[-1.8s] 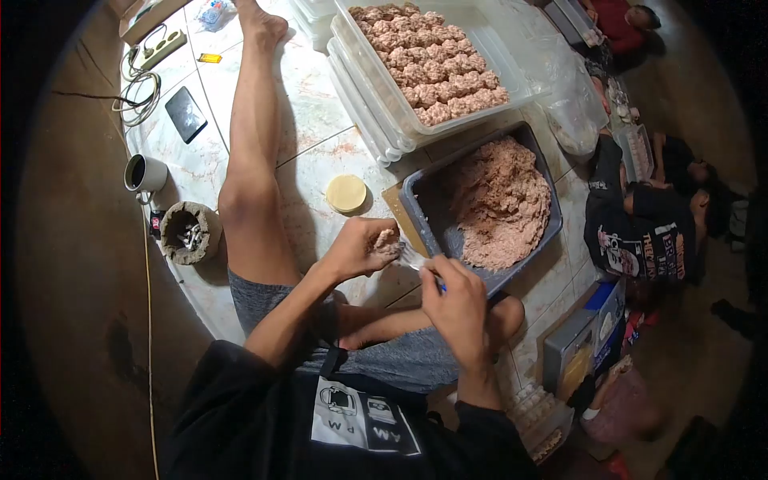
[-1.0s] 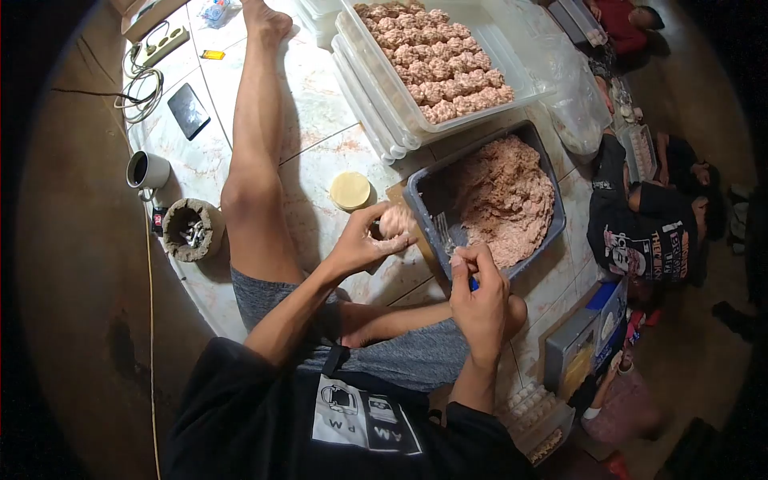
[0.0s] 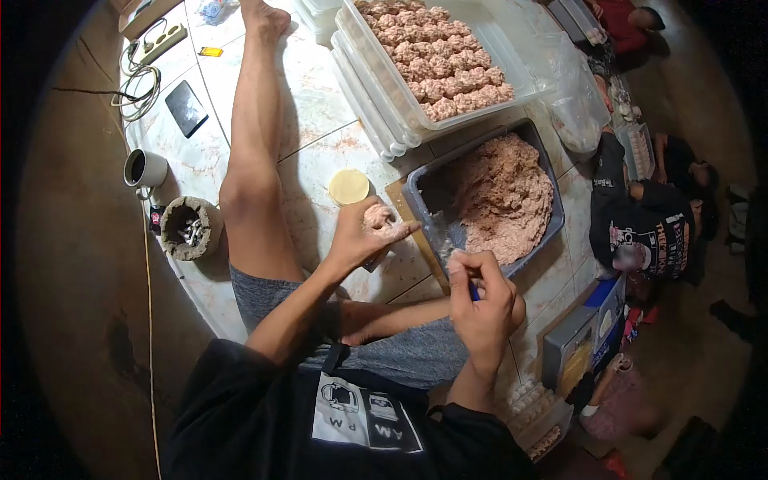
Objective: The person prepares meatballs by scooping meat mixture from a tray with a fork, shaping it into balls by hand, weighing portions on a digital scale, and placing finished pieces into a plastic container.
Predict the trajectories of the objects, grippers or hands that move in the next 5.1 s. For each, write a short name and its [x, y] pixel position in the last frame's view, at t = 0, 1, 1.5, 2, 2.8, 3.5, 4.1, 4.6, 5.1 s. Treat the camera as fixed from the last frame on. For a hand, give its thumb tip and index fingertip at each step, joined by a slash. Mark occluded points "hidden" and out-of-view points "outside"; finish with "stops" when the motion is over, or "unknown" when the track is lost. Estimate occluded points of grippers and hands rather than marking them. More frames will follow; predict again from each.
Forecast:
metal fork with blue handle: [455, 257] [428, 260] [477, 243] [460, 236] stops
pink meat dumpling: [378, 218] [389, 241] [365, 218] [353, 218] [349, 200] [338, 212] [338, 182] [450, 98] [466, 0]
pink meat dumpling: hidden hidden hidden hidden [381, 238] outside hidden hidden hidden
left hand: [404, 229]/[393, 223] [405, 245]/[396, 236] [394, 227]/[376, 228] [383, 214]/[361, 221] [378, 199]/[362, 206] [373, 207]/[346, 216] [371, 203]/[349, 163] [304, 174]/[312, 142] [291, 161]/[321, 166]
right hand: [452, 264]/[458, 262] [435, 264]/[436, 266] [482, 249]/[483, 238] [380, 247]/[378, 216] [378, 249]/[378, 237] outside [412, 9]/outside [438, 125]/[435, 89] outside/[468, 3]

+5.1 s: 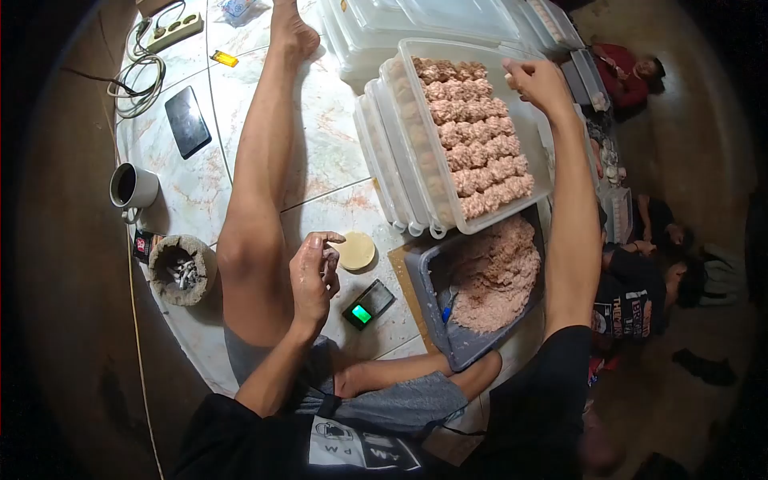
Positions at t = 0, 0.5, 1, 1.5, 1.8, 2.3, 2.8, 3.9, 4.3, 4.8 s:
metal fork with blue handle: [450, 302] [450, 302] [452, 297] [488, 296] [481, 274] [473, 287] [462, 305] [395, 303] [403, 308] [404, 308]
round wrapper with meat filling: hidden hidden [366, 258] [362, 255] [371, 260] [373, 265] [377, 269] [368, 276] [366, 274] [367, 281]
left hand: [315, 235]/[341, 241] [371, 260]/[363, 244] [371, 248]/[370, 242] [358, 238]/[367, 227] [366, 243]/[379, 235] [366, 246]/[383, 240] [366, 244]/[387, 245] [325, 235]/[387, 253] [332, 237]/[384, 253] [336, 240]/[387, 257]
right hand: [504, 64]/[512, 80] [517, 73]/[530, 65] [444, 305]/[453, 306] [489, 305]/[487, 303] [479, 286]/[477, 284] [478, 282]/[480, 282] [465, 314]/[459, 312] [404, 316]/[403, 307] stops

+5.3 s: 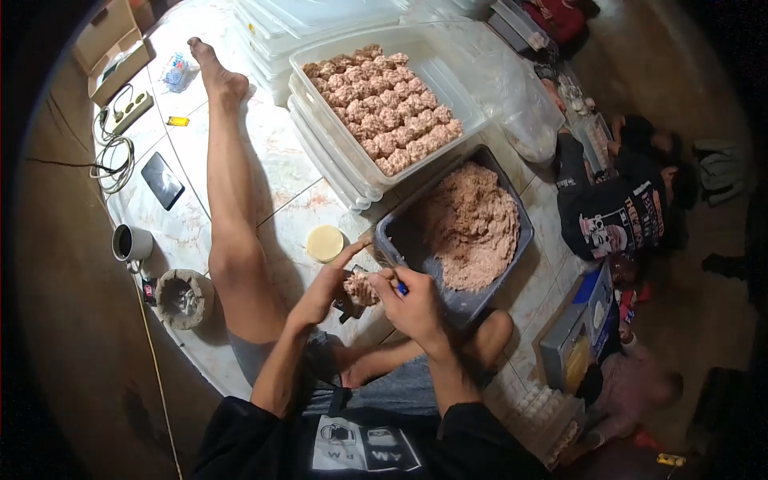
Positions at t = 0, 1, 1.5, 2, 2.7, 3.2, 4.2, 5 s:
metal fork with blue handle: [390, 275] [385, 292] [395, 288] [398, 289] [377, 305] [377, 308] [414, 269] [380, 296]
round wrapper with meat filling: [361, 288] [334, 265] [342, 268] [352, 266] [347, 274] [350, 276] [365, 277] [363, 283]
left hand: [335, 265]/[367, 248] [367, 279]/[357, 268] [370, 290]/[354, 260] [368, 285]/[360, 260] [379, 297]/[357, 282] [383, 295]/[358, 283] [379, 288]/[371, 273] [374, 297]/[368, 290]
right hand: [374, 275]/[383, 282] [397, 301]/[388, 291] [404, 300]/[399, 293] [403, 302]/[399, 305] [379, 312]/[379, 311] [375, 316]/[376, 315] [420, 275]/[420, 285] [390, 300]/[399, 309]

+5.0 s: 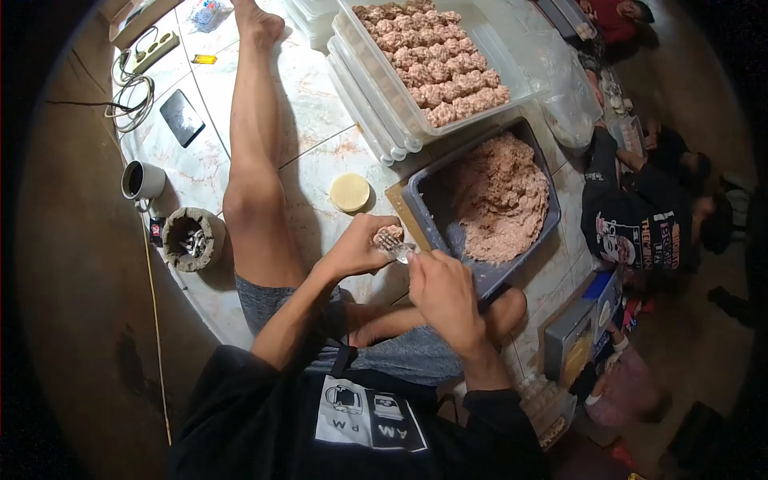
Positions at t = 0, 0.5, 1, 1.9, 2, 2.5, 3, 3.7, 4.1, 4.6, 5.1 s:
metal fork with blue handle: [407, 253] [407, 254] [466, 238] [412, 254] [444, 249] [483, 237] [500, 206] [463, 221] [466, 222] [472, 232] [468, 241]
round wrapper with meat filling: [388, 238] [389, 232] [387, 236] [390, 239] [398, 232] [372, 212] [375, 222] [387, 237] stops
round wrapper with meat filling: hidden hidden hidden hidden hidden hidden hidden hidden hidden [341, 188] [373, 211]
left hand: [398, 253]/[392, 246] [406, 245]/[397, 236] [405, 245]/[392, 237] [399, 252]/[392, 243] [412, 255]/[401, 244] [396, 215]/[372, 217] [407, 226]/[388, 225] [404, 248]/[399, 223] [362, 203]/[365, 192] [345, 172]/[341, 178] [360, 178]/[382, 179]
right hand: [418, 259]/[425, 270] [416, 254]/[420, 264] [476, 244]/[473, 249] [425, 259]/[429, 257] [444, 253]/[450, 253] [491, 243]/[495, 243] [501, 223]/[502, 205] [464, 236]/[462, 234] [464, 237]/[464, 234] [483, 232]/[478, 229] [475, 248]/[471, 244]

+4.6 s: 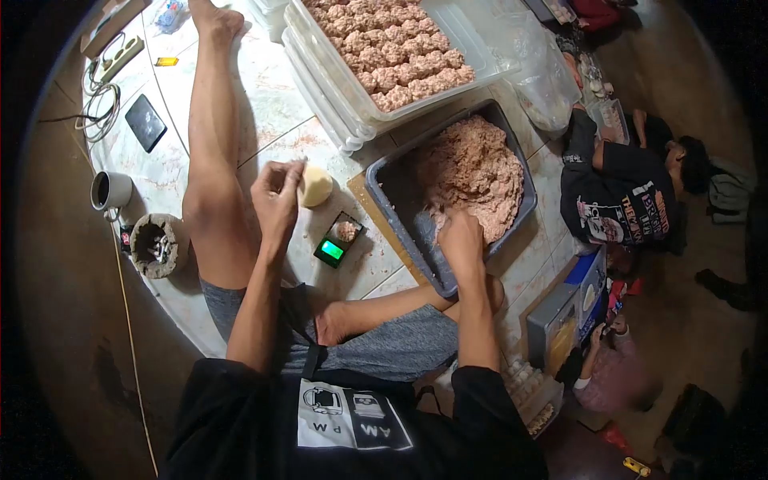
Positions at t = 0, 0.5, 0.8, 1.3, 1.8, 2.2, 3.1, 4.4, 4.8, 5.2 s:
metal fork with blue handle: [440, 221] [429, 232] [356, 233] [342, 239] [343, 237] [352, 237] [398, 215] [372, 243] [384, 251] [390, 247]
round wrapper with meat filling: [298, 182] [329, 205] [324, 208] [325, 209] [332, 215] [315, 211] [349, 237] [336, 225] [329, 218] [334, 218]
left hand: [300, 166]/[297, 173] [313, 171]/[339, 171] [349, 213]/[352, 197] [279, 171]/[334, 186] [288, 172]/[356, 198] [265, 176]/[338, 186] [355, 226]/[358, 217] [359, 238]/[352, 213] [364, 241]/[350, 226] [361, 235]/[349, 214]
right hand: [451, 221]/[447, 217] [436, 239]/[433, 234] [356, 234]/[359, 232] [354, 252]/[353, 242] [354, 242]/[355, 236] [358, 243]/[358, 237] [372, 225]/[372, 229] [380, 255]/[380, 251] [390, 261]/[387, 259] [394, 257]/[390, 258]

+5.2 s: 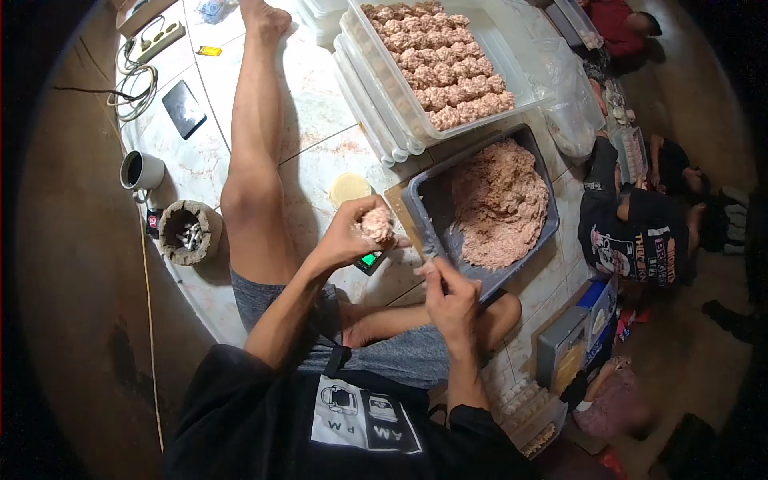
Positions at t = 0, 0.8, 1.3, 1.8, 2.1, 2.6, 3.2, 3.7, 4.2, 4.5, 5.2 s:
metal fork with blue handle: [428, 257] [435, 251] [409, 257] [508, 217] [460, 263] [421, 269] [480, 233] [460, 245] stops
round wrapper with meat filling: hidden hidden hidden hidden hidden hidden hidden hidden [492, 35] [460, 13] outside
round wrapper with meat filling: [377, 224] [383, 225] [388, 238] [402, 250] [392, 242] [396, 243] [385, 238] [352, 221] [371, 228] [331, 223] [334, 205]
left hand: [401, 244]/[392, 222] [409, 248]/[394, 233] [403, 241]/[389, 237] [417, 250]/[399, 241] [413, 252]/[400, 249] [395, 246]/[394, 236] [404, 242]/[394, 230] [383, 214]/[363, 225] [402, 228]/[381, 229] [366, 214]/[349, 211] [373, 205]/[352, 207]
right hand: [431, 266]/[427, 267] [437, 262]/[438, 262] [417, 264]/[419, 272] [510, 218]/[513, 214] [472, 268]/[471, 272] [425, 275]/[432, 275] [482, 241]/[487, 228] [381, 239]/[382, 229] [476, 32]/[488, 29] outside/[459, 3] [447, 130]/[449, 116]

